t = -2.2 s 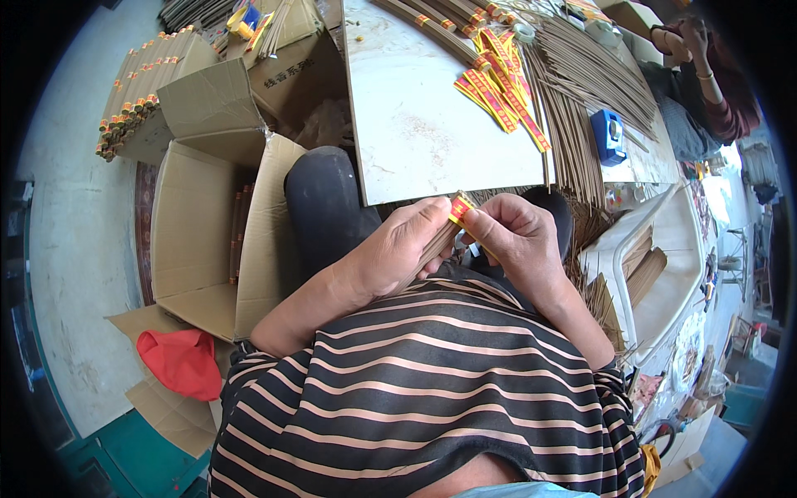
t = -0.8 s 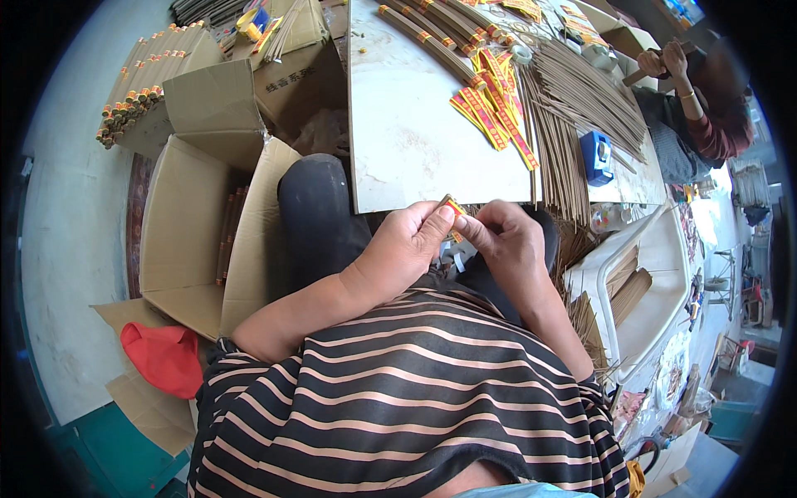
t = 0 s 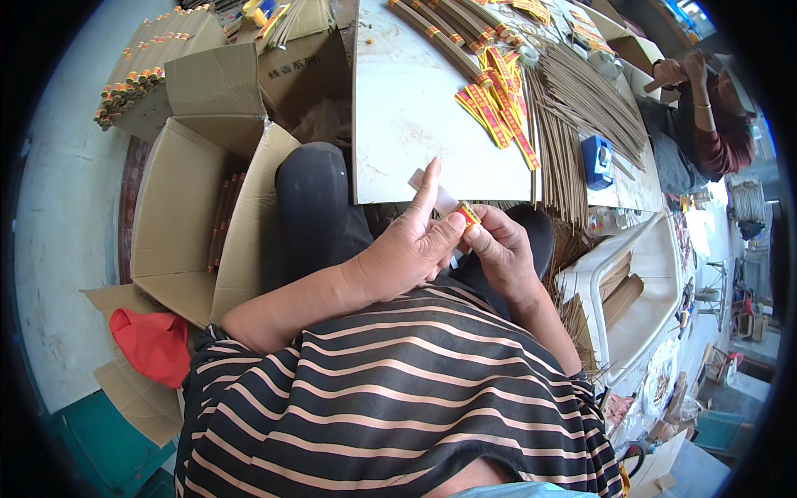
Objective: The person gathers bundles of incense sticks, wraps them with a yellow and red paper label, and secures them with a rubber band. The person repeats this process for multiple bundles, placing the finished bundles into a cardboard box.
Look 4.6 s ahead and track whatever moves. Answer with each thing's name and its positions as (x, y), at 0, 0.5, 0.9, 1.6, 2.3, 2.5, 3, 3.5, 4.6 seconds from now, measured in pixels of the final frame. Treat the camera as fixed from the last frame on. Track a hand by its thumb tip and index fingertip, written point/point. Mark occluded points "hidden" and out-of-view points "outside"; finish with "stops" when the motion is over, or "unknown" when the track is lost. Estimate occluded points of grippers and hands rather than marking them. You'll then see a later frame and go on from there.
labeled incense stick bundle: (451, 243) (451, 262) (443, 277) (440, 285) (425, 263) (423, 263) (423, 275) (432, 266) (437, 259)
yellow and red paper label: (466, 215) (477, 236) (473, 255) (476, 274) (462, 222) (462, 223) (472, 227) (476, 226) (481, 226)
left hand: (463, 219)/(437, 170) (468, 232)/(440, 193) (474, 239)/(452, 203) (477, 239)/(476, 219) (454, 214)/(460, 220) (453, 211)/(464, 221) (470, 224)/(473, 238) (480, 220)/(475, 238) (482, 216)/(479, 236)
right hand: (470, 229)/(452, 222) (472, 251)/(461, 232) (477, 246)/(468, 240) (493, 257)/(486, 265) (468, 234)/(468, 238) (468, 234)/(472, 232) (472, 240)/(472, 225) (564, 176)/(560, 171) (596, 181)/(596, 184)

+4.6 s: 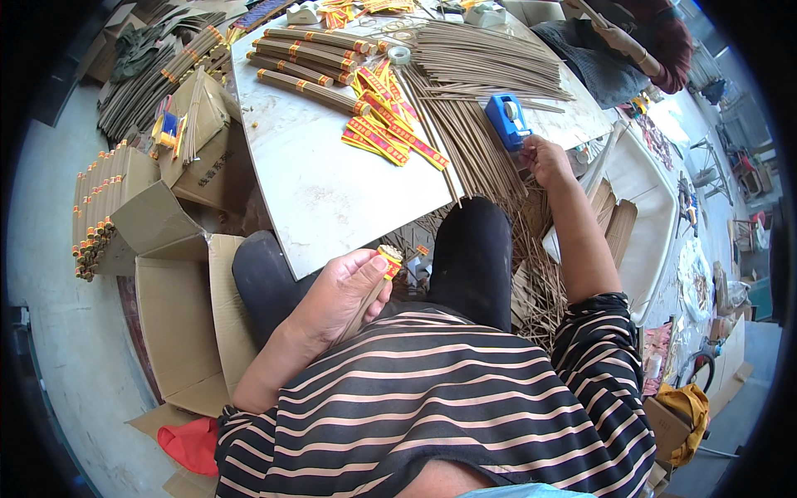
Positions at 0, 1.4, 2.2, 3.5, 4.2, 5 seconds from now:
labeled incense stick bundle: (359, 311) (324, 340) (323, 339) (283, 305) (277, 269) (248, 286)
yellow and red paper label: (389, 263) (345, 261) (349, 254) (256, 156) (204, 126) hidden
left hand: (381, 256)/(394, 270) (362, 275)/(364, 265) (338, 262)/(364, 264) (233, 154)/(275, 149) (189, 128)/(216, 132) (163, 135)/(179, 140)
right hand: (524, 139)/(525, 142) (358, 274)/(367, 270) (353, 272)/(373, 261) (323, 327)/(286, 229) (305, 353)/(238, 272) (313, 389)/(248, 332)

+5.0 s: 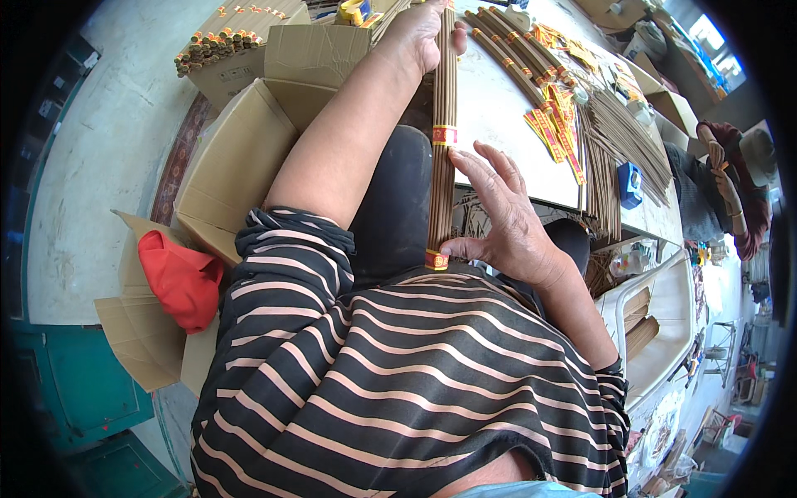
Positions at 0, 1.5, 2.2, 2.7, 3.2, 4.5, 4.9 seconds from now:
labeled incense stick bundle: (445, 137) (445, 124) (503, 53) (500, 70) (512, 102) (502, 102) (503, 105)
left hand: (440, 0)/(451, 14) (449, 63)/(464, 73) (516, 72)/(506, 61) (513, 33)/(522, 52) (519, 64)/(519, 95) (479, 82)/(519, 80) (483, 95)/(520, 95)
right hand: (446, 254)/(456, 155) (439, 183)/(449, 187) (534, 119)/(515, 117) (476, 145)/(488, 154) (491, 180)/(502, 192) (489, 190)/(501, 196) (490, 191)/(502, 200)

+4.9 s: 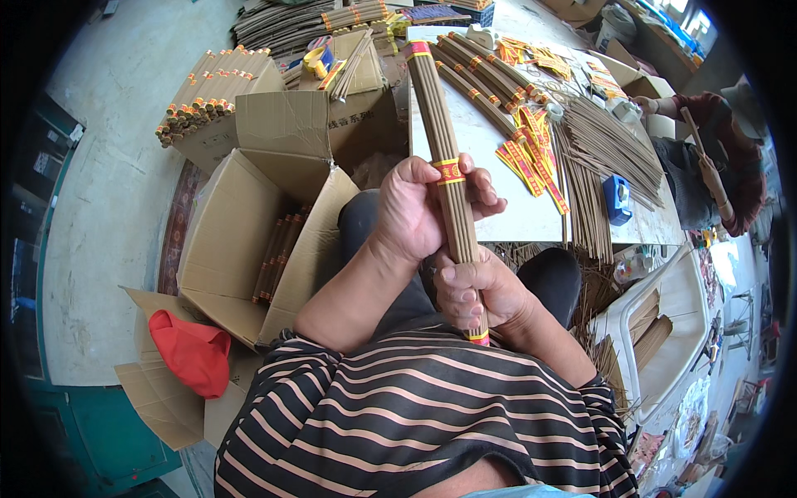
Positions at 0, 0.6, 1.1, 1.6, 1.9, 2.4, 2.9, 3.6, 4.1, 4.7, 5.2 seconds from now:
labeled incense stick bundle: (450, 177) (413, 156) (404, 175) (397, 182) (378, 183) (235, 152) (286, 243) (284, 243) hidden hidden hidden
left hand: (427, 170)/(466, 160) (412, 107)/(412, 132) (409, 130)/(400, 154) (406, 142)/(391, 166) (380, 146)/(369, 172) (244, 131)/(245, 144) (289, 243)/(289, 239) (297, 237)/(297, 239) (286, 184)/(286, 180) (366, 153)/(369, 151) (414, 180)/(416, 179)
right hand: (445, 273)/(460, 277) (423, 258)/(438, 261) (417, 274)/(431, 275) (411, 280)/(424, 279) (402, 285)/(421, 286) (415, 211)/(420, 207) (506, 213)/(506, 217) (584, 214)/(597, 214) (577, 218)/(598, 214) (585, 212)/(592, 212) (592, 201)/(593, 203)

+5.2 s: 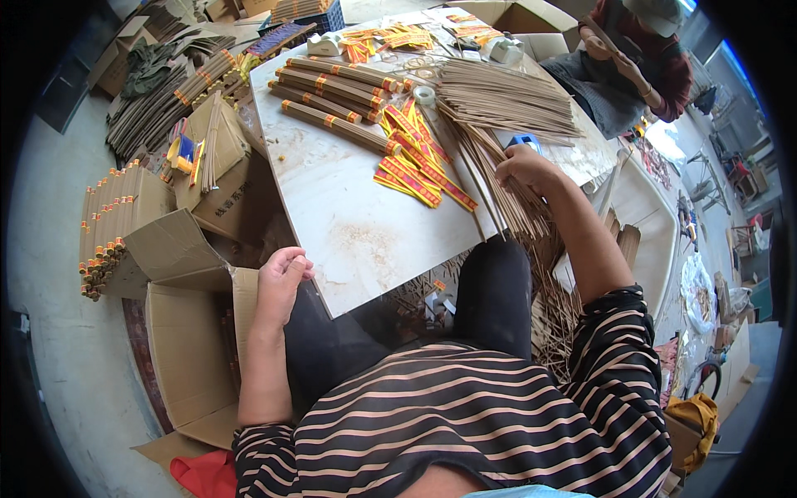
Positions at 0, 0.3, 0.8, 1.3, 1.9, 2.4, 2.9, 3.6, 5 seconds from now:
bunch of loose brown incense sticks: (501, 164) (510, 144) (506, 142) (485, 146) (291, 117) (354, 171) (316, 185) (315, 231) (329, 230)
left hand: (303, 257)/(306, 251) (328, 259)/(331, 254) (351, 266)/(354, 261) (379, 250)/(376, 233) (387, 138)/(367, 106) (394, 154)/(373, 125) (311, 129)/(315, 126) (300, 176)/(303, 198) (296, 180)/(314, 203)
right hand: (500, 176)/(503, 177) (508, 155)/(509, 162) (512, 158)/(511, 160) (495, 177)/(489, 170) (358, 231)/(356, 198) (351, 224)/(344, 196) (354, 263)/(361, 251) (373, 302)/(381, 296) (366, 294)/(381, 291)

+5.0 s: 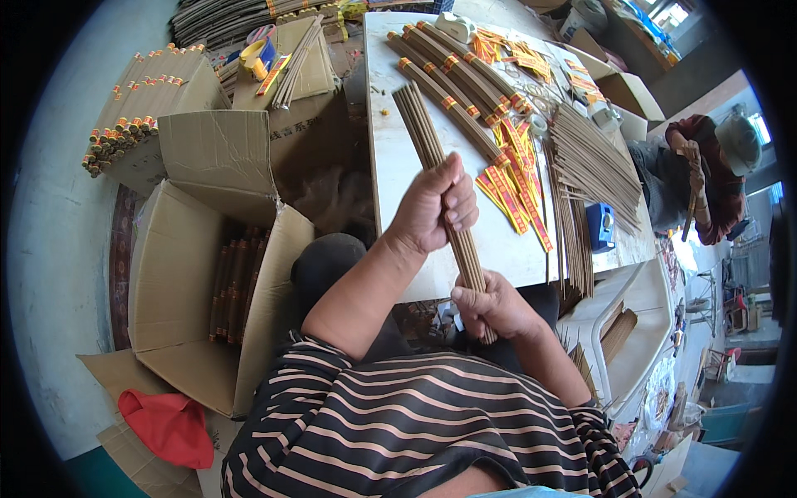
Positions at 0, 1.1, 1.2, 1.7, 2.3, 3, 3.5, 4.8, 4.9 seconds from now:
bunch of loose brown incense sticks: (451, 218) (491, 155) (492, 155) (494, 158) (478, 156) (449, 166) (427, 176) (435, 188) (436, 188)
single brown incense stick: hidden hidden hidden (550, 151) (712, 304) hidden hidden hidden hidden
few brown incense sticks: hidden hidden hidden hidden (591, 250) (591, 250) (581, 234) (582, 205) (580, 205)
left hand: (450, 152)/(454, 184) (524, 186)/(500, 188) (524, 186)/(500, 189) (527, 194)/(500, 192) (513, 173)/(493, 166) (462, 130)/(444, 166) (425, 122)/(416, 156) (432, 132)/(432, 155) (433, 133)/(435, 154)
right hand: (454, 295)/(463, 296) (571, 135)/(577, 101) (573, 136)/(580, 102) (562, 123)/(577, 116) (749, 252)/(750, 245) (602, 316)/(604, 313) (562, 253)/(574, 252) (591, 206)/(575, 205) (589, 208)/(573, 206)

